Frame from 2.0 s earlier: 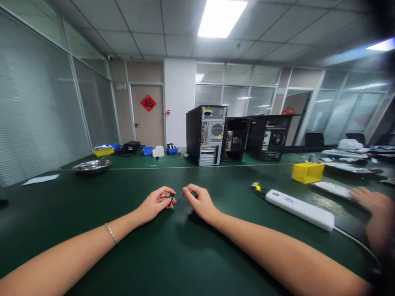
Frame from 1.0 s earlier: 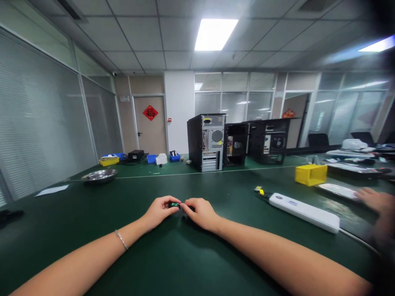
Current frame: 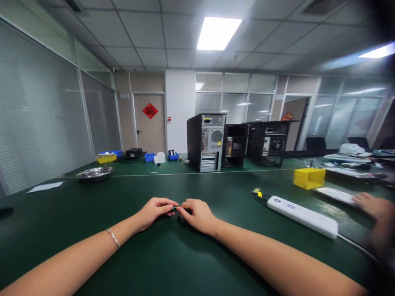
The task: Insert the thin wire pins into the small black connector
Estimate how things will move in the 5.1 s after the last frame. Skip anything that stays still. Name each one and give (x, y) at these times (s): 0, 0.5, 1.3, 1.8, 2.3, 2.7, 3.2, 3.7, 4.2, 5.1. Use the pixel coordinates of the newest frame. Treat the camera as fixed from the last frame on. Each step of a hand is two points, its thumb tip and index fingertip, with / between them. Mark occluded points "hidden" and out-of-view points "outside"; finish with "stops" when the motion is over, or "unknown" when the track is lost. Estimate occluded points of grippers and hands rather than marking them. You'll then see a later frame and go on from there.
small black connector with green circuit board: (172, 209) (164, 202) (174, 204) (174, 205) (174, 207) (173, 206) (171, 206) (173, 213) (176, 211) (171, 204)
left hand: (174, 207)/(178, 205) (173, 202)/(170, 201) (174, 206)/(177, 202) (174, 206)/(176, 202) (174, 208)/(176, 203) (174, 206)/(175, 200) (171, 198)/(172, 205) (177, 210)/(176, 214) (177, 214)/(179, 210) (174, 202)/(176, 197)
right hand: (178, 208)/(180, 215) (179, 206)/(181, 213) (180, 205)/(182, 212) (179, 206)/(182, 213) (179, 207)/(182, 215) (178, 207)/(181, 215) (181, 205)/(178, 205) (178, 216)/(172, 210) (179, 218)/(176, 209) (181, 216)/(179, 217)

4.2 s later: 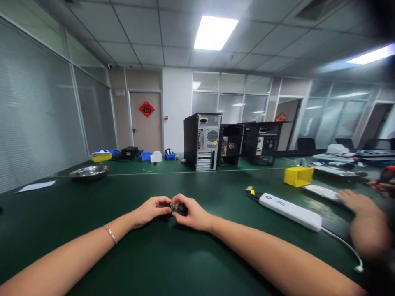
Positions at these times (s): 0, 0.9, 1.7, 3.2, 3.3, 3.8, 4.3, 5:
small black connector with green circuit board: (172, 208) (168, 202) (168, 198) (169, 206) (169, 206) (168, 205) stops
small black-handled screwdriver: (181, 210) (180, 209) (180, 210) (180, 205) (181, 205) (183, 203) stops
left hand: (173, 211)/(175, 207) (170, 200)/(172, 195) (170, 205)/(171, 193) (171, 209)/(170, 201) (170, 210)/(169, 202) (168, 208)/(170, 199) (170, 205)/(173, 198) (171, 207)/(173, 199)
right hand: (175, 215)/(173, 206) (177, 213)/(175, 214) (175, 224)/(174, 216) (173, 208)/(169, 201) (174, 206)/(171, 201) (174, 201)/(172, 203) (175, 200)/(174, 207) (177, 199)/(176, 206)

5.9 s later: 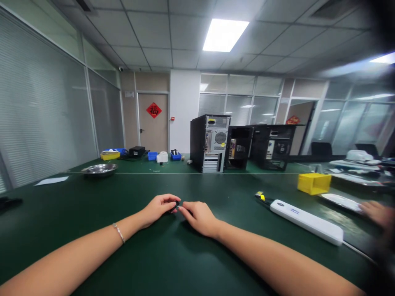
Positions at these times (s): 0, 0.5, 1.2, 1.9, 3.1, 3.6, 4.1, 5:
small black connector with green circuit board: (178, 204) (176, 203) (175, 201) (176, 205) (170, 200) (173, 200) stops
left hand: (178, 204)/(181, 200) (178, 204)/(181, 201) (179, 206)/(179, 200) (178, 208)/(180, 203) (177, 202)/(172, 197) (178, 204)/(181, 197) (178, 204)/(181, 202) (178, 204)/(180, 201)
right hand: (180, 208)/(183, 216) (183, 203)/(188, 214) (185, 204)/(183, 207) (183, 206)/(180, 209) (183, 206)/(183, 210) (185, 202)/(184, 206) stops

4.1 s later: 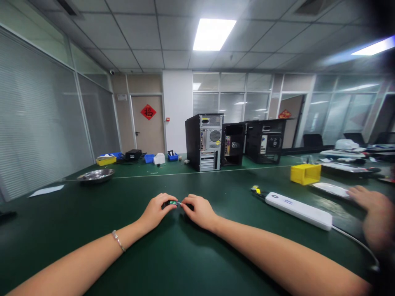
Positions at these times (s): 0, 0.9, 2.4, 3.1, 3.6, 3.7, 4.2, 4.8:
left hand: (176, 205)/(179, 203) (176, 204)/(179, 201) (179, 212)/(182, 207) (179, 216)/(181, 202) (178, 212)/(179, 198) (178, 213)/(180, 199) (180, 213)/(181, 200) (175, 206)/(176, 198)
right hand: (183, 205)/(181, 208) (182, 203)/(181, 207) (183, 202)/(182, 206) (184, 214)/(181, 209) (181, 205)/(181, 200) (181, 206)/(180, 201) (180, 207)/(178, 203) (183, 198)/(181, 197)

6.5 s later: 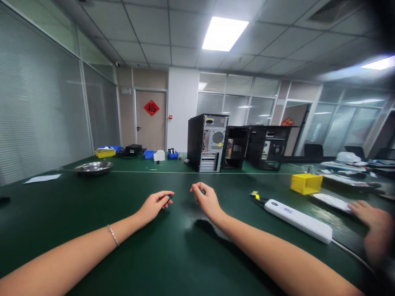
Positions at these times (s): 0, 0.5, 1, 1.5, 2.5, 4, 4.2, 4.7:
small black-handled screwdriver: (201, 189) (188, 206) (184, 206) (185, 208) (184, 209) (183, 212) (187, 203) (190, 196)
left hand: (171, 196)/(174, 193) (174, 203)/(177, 198) (176, 206)/(178, 202) (175, 209)/(179, 204) (175, 209)/(170, 199) (173, 201)/(168, 193) (173, 200)/(173, 192) (174, 201)/(177, 193)
right hand: (192, 184)/(191, 192) (179, 202)/(177, 207) (180, 204)/(181, 212) (178, 206)/(181, 214) (178, 206)/(179, 213) (175, 211)/(177, 219) (182, 199)/(183, 210) (187, 191)/(187, 204)

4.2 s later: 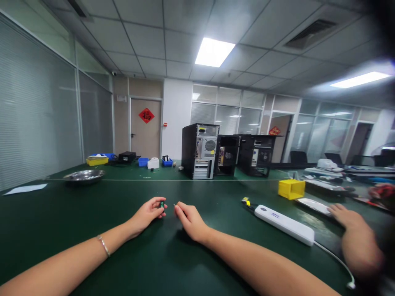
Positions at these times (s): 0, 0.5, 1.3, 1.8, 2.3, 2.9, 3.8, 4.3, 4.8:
small black connector with green circuit board: (162, 205) (164, 206) (166, 212) (167, 213) (165, 210) (167, 215) (170, 213) (169, 216) (168, 216)
small black-handled screwdriver: (181, 210) (183, 203) (178, 216) (179, 217) (179, 214) (181, 215) (181, 215) (179, 217) (178, 218)
left hand: (167, 208)/(167, 201) (168, 209)/(170, 201) (168, 214)/(174, 211) (169, 214)/(172, 211) (170, 213)/(172, 208) (172, 218)/(174, 209) (171, 214)/(175, 209) (172, 218)/(176, 210) (173, 220)/(174, 214)
right hand: (176, 207)/(177, 218) (180, 199)/(180, 212) (173, 214)/(174, 220) (173, 213)/(175, 219) (172, 210)/(174, 218) (174, 214)/(169, 210) (170, 219)/(169, 211) (171, 219)/(167, 213) (169, 221)/(166, 213)

